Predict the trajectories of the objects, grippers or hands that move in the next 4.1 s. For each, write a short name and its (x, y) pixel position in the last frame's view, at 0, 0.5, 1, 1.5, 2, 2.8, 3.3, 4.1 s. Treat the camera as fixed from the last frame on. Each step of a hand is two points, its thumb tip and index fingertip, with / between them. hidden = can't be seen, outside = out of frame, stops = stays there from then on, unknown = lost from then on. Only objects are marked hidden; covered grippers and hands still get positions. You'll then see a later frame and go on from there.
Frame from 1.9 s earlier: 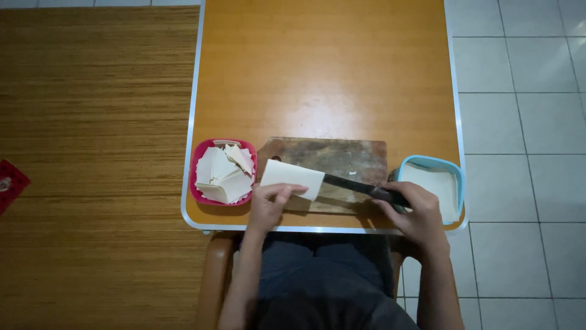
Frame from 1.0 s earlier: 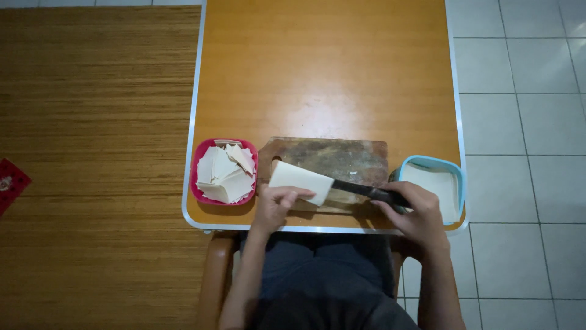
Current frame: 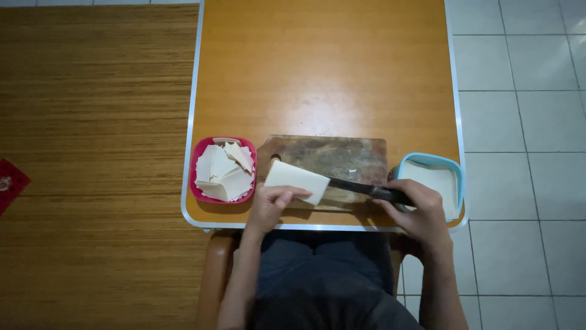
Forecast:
black kitchen knife: (360, 188) (361, 188) (361, 188) (362, 187) (364, 186) (346, 191) (371, 183) (376, 188)
folded cream-white sheet: (298, 182) (300, 184) (296, 183) (298, 184) (295, 183) (317, 193) (297, 188) (275, 166)
left hand: (291, 192)/(308, 194) (294, 193)/(312, 193) (290, 192)/(309, 194) (291, 193)/(308, 195) (290, 192)/(307, 195) (314, 202)/(326, 206) (295, 197)/(308, 201) (298, 182)/(282, 175)
right hand: (377, 200)/(382, 183) (377, 200)/(382, 183) (379, 199)/(383, 184) (380, 200)/(385, 184) (381, 200)/(386, 185) (365, 200)/(370, 185) (389, 199)/(398, 186) (393, 201)/(402, 189)

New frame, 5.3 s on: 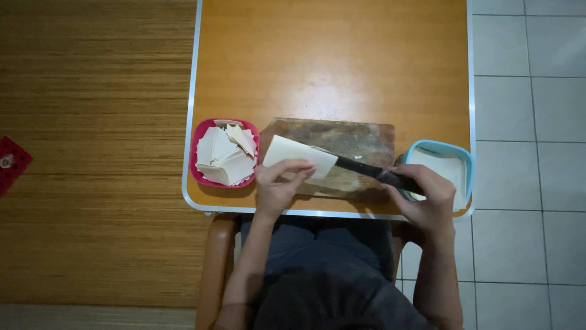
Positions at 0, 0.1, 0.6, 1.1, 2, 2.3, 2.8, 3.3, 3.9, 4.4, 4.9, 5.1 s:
black kitchen knife: (364, 170) (361, 170) (362, 170) (365, 169) (371, 169) (376, 171) (377, 170) (374, 169) (359, 172) (360, 170) (362, 170) (377, 168)
folded cream-white sheet: (299, 158) (308, 159) (308, 163) (317, 165) (317, 166) (313, 166) (308, 165) (311, 165) (331, 174) (332, 174) (331, 173) (308, 165)
left hand: (315, 168)/(313, 165) (323, 171)/(323, 166) (317, 173)/(320, 169) (326, 179)/(332, 171) (324, 178)/(330, 175) (320, 176)/(326, 175) (313, 175)/(320, 174) (317, 179)/(325, 175) (335, 192)/(342, 190) (336, 190)/(341, 187) (334, 188)/(340, 184) (313, 179)/(321, 176)
right hand: (383, 182)/(391, 169) (380, 182)/(385, 169) (381, 182)/(388, 166) (383, 181)/(392, 168) (391, 180)/(398, 167) (396, 179)/(404, 168) (398, 179)/(406, 170) (395, 178)/(401, 167) (384, 181)/(389, 168) (384, 182)/(390, 169) (385, 180)/(391, 165) (395, 179)/(404, 166)

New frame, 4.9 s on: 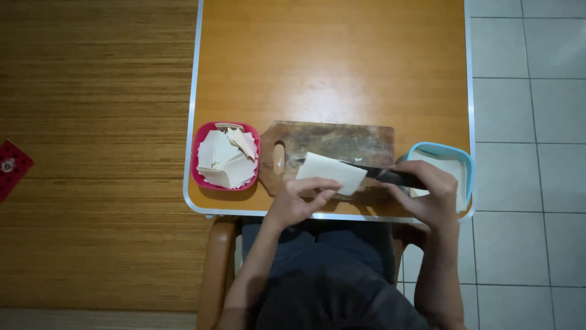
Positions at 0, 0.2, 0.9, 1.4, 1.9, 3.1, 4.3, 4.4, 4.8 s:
black kitchen knife: (363, 171) (377, 169) (356, 173) (357, 174) (359, 174) (386, 163) (380, 174) (378, 174) (387, 173)
folded cream-white sheet: (331, 174) (309, 166) (332, 179) (333, 180) (330, 179) (308, 171) stops
left hand: (334, 189)/(341, 185) (313, 180)/(322, 177) (335, 192)/(341, 189) (334, 193)/(340, 191) (331, 193)/(336, 194) (311, 182)/(318, 184) (308, 187)/(316, 182) (315, 187)/(321, 186) (308, 185)/(315, 182)
right hand: (385, 181)/(391, 166) (395, 180)/(404, 167) (381, 183)/(386, 168) (380, 184)/(387, 168) (381, 185)/(388, 168) (405, 176)/(416, 165) (402, 185)/(413, 175) (401, 183)/(408, 174) (406, 186)/(419, 175)

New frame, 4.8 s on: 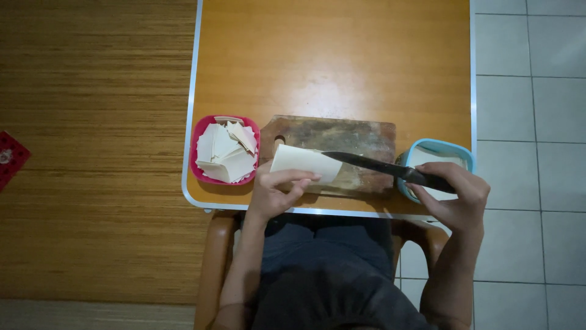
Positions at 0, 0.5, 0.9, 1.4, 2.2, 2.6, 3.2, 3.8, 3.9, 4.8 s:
black kitchen knife: (389, 169) (402, 166) (391, 168) (391, 171) (370, 171) (366, 168) (374, 168) (363, 169) stops
folded cream-white sheet: (306, 165) (304, 163) (304, 164) (302, 162) (329, 169) (326, 169) (320, 167) (333, 174) stops
left hand: (309, 180)/(316, 177) (305, 178)/(314, 176) (307, 179)/(315, 176) (303, 179)/(311, 174) (332, 190)/(342, 180) (332, 188)/(340, 178) (326, 187)/(335, 179) (335, 192)/(343, 182) (337, 192)/(345, 184) (335, 193)/(342, 187)
right hand: (408, 182)/(421, 171) (418, 179)/(434, 169) (409, 181)/(424, 169) (411, 182)/(423, 172) (391, 177)/(396, 167) (390, 173)/(396, 165) (399, 174)/(405, 167) (387, 176)/(395, 167) stops

